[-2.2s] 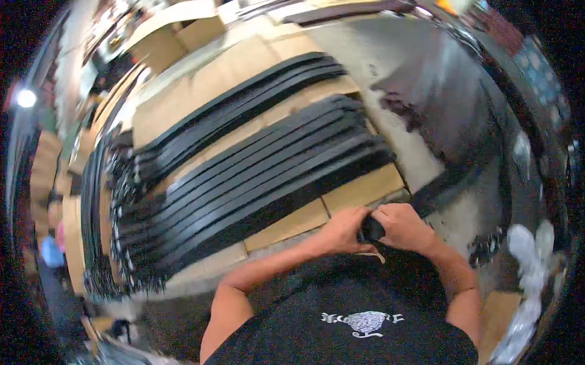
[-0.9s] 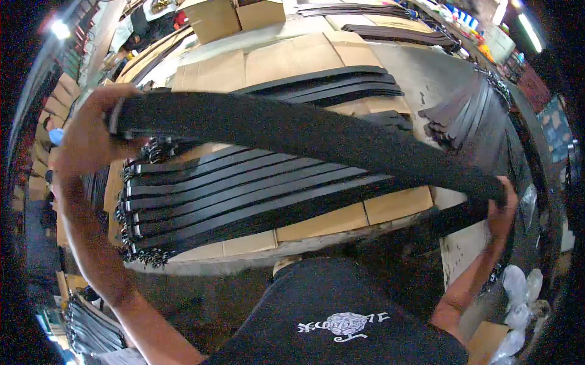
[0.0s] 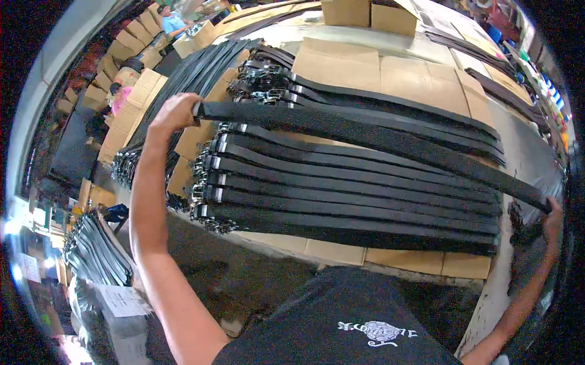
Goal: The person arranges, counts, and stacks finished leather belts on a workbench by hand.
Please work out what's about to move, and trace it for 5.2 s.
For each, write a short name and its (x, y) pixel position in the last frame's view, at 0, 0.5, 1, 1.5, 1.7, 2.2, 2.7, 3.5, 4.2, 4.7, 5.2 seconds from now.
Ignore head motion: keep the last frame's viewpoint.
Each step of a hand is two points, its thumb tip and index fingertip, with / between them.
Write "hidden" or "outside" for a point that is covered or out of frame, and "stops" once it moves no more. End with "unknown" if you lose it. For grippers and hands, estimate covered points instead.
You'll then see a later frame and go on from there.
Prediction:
bundle of black leather belts: (375, 137) (361, 148) (352, 150) (348, 150) (346, 148) (345, 151) (345, 145) (306, 140) (369, 117) (376, 162) (356, 160)
left hand: (196, 124)/(200, 104) (210, 141)/(216, 126) (208, 141)/(217, 127) (208, 141)/(217, 124) (208, 140)/(216, 124) (209, 143)/(217, 123) (210, 121)/(216, 102) (119, 97)/(119, 62) (208, 136)/(205, 122) (220, 139)/(224, 126) (222, 140)/(222, 122)
right hand: (548, 212)/(551, 197) (496, 178)/(496, 166) (478, 179)/(478, 166) (472, 195)/(472, 177) (469, 196)/(469, 173) (455, 193)/(456, 171) (402, 182)/(410, 154) (386, 183)/(386, 166) (530, 162)/(528, 144) (462, 192)/(461, 178) (467, 188)/(463, 173)

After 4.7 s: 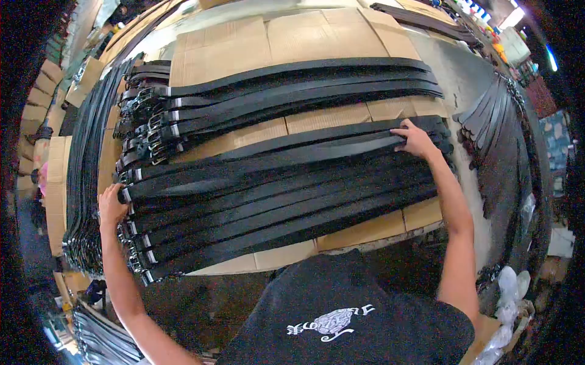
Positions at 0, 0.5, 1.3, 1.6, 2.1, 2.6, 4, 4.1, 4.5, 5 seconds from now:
bundle of black leather belts: (283, 160) (262, 165) (254, 182) (249, 181) (266, 176) (298, 171) (518, 239) stops
left hand: (124, 202)/(121, 187) (127, 201)/(118, 182) (125, 221)/(115, 202) (117, 227)/(109, 205) (118, 220)/(115, 204) (132, 217)/(131, 198) (178, 193)/(156, 174) (178, 192)/(158, 173) (265, 199)/(251, 183) (415, 254)/(413, 246)
right hand: (401, 147)/(396, 131) (406, 139)/(396, 124) (426, 139)/(424, 125) (423, 141)/(421, 125) (404, 152)/(401, 137) (404, 156)/(401, 140) (363, 146)/(366, 125) (365, 145)/(368, 125) (421, 201)/(425, 199) (478, 273)/(477, 276)

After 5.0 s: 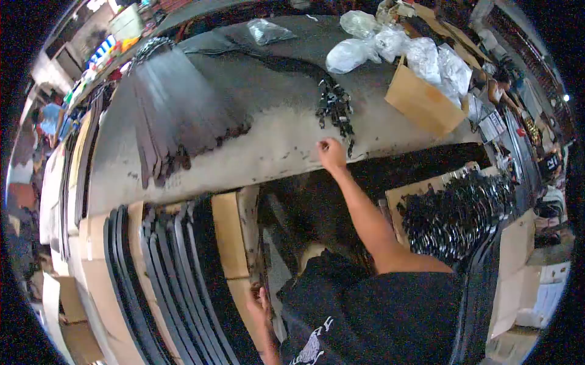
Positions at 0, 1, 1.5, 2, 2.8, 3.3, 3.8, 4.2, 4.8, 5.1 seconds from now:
bundle of black buckled belts: hidden (249, 97) (249, 100) (249, 106) (250, 103) (254, 105) (248, 108) (248, 107) (248, 117) (247, 116)
black belt with silver buckle: hidden hidden hidden hidden hidden (282, 102) (277, 93) (280, 94) (276, 98) (269, 98)
left hand: (261, 289)/(256, 284) (266, 157)/(272, 158) (274, 164)/(268, 157) (267, 166)/(272, 167) (271, 160)/(273, 164) (288, 156)/(283, 156) (284, 161)/(279, 159) (280, 160)/(276, 160) (251, 177)/(244, 177) (269, 164)/(265, 161)
right hand: (317, 143)/(321, 142) (280, 179)/(285, 173) (281, 166)/(285, 165) (298, 158)/(300, 157) (344, 100)/(348, 95) (293, 140)/(295, 137) (281, 142)/(278, 143) (278, 145)/(277, 145) (279, 150)/(283, 154) (277, 149)/(279, 154)

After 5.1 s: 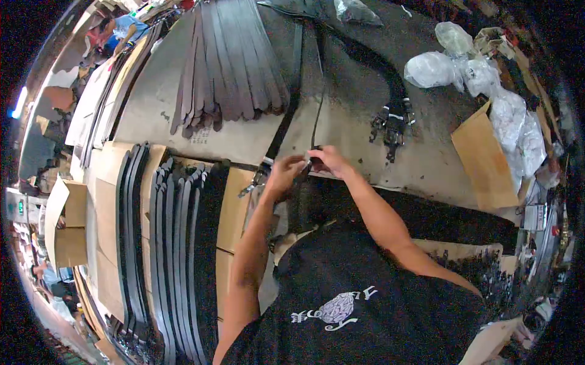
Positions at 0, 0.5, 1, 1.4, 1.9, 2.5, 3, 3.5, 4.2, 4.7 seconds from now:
black belt with silver buckle: hidden hidden hidden hidden hidden hidden (353, 82) (316, 94) hidden hidden
black belt with silver buckle: hidden hidden hidden hidden hidden hidden hidden hidden (370, 55) (328, 88)
left hand: (296, 164)/(293, 157) (304, 166)/(305, 170) (303, 161)/(307, 169) (302, 163)/(305, 170) (300, 166)/(302, 172) (255, 179)/(246, 170) (313, 148)/(307, 138) (303, 155)/(309, 156) (254, 165)/(243, 161) (314, 155)/(313, 150)
right hand: (309, 152)/(311, 157) (309, 149)/(309, 156) (304, 150)/(307, 158) (300, 149)/(305, 158) (299, 152)/(301, 159) (376, 123)/(390, 122) (352, 143)/(363, 132) (328, 153)/(332, 148) (379, 123)/(389, 120) (313, 164)/(318, 155)

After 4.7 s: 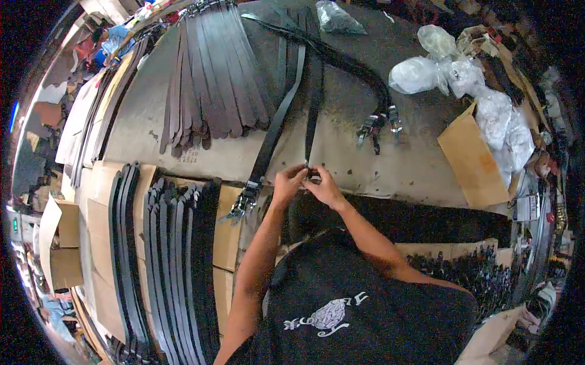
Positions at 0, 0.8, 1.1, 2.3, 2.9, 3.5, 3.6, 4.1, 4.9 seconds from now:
bundle of black buckled belts: (282, 114) (282, 116) (280, 121) (284, 124) (283, 129) (270, 147) (256, 162) (210, 255) (100, 306)
left hand: (304, 170)/(302, 165) (253, 194)/(245, 186) (253, 196)/(247, 191) (268, 196)/(263, 188) (284, 213)/(279, 207) (265, 251)/(251, 241) (255, 264)/(244, 253) (186, 335)/(176, 320) unknown
right hand: (304, 178)/(308, 169) (273, 174)/(270, 175) (264, 186)/(262, 187) (284, 186)/(278, 192) (286, 190)/(283, 198) (245, 220)/(246, 218) (241, 238)/(243, 234) (205, 275)/(192, 266) (120, 213)/(93, 187)

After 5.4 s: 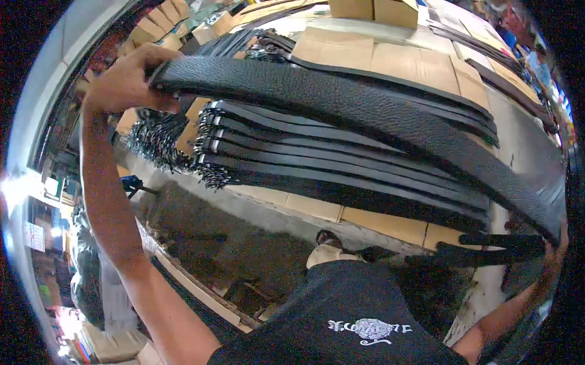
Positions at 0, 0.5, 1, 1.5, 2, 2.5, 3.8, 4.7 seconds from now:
bundle of black buckled belts: (393, 119) (310, 138) (321, 142) (318, 145) (319, 144) (328, 142) (326, 142) (314, 135)
left hand: (171, 108)/(180, 64) (186, 126)/(192, 113) (209, 135)/(215, 122) (201, 133)/(204, 120) (207, 132)/(207, 118) (208, 131)/(211, 118) (205, 120)/(212, 109) (202, 121)/(204, 108)
right hand: (552, 237)/(564, 220) (523, 202)/(525, 184) (484, 175)/(488, 162) (470, 183)/(473, 168) (458, 186)/(461, 169) (447, 185)/(450, 168) (445, 175)/(442, 163) (355, 150)/(355, 138)

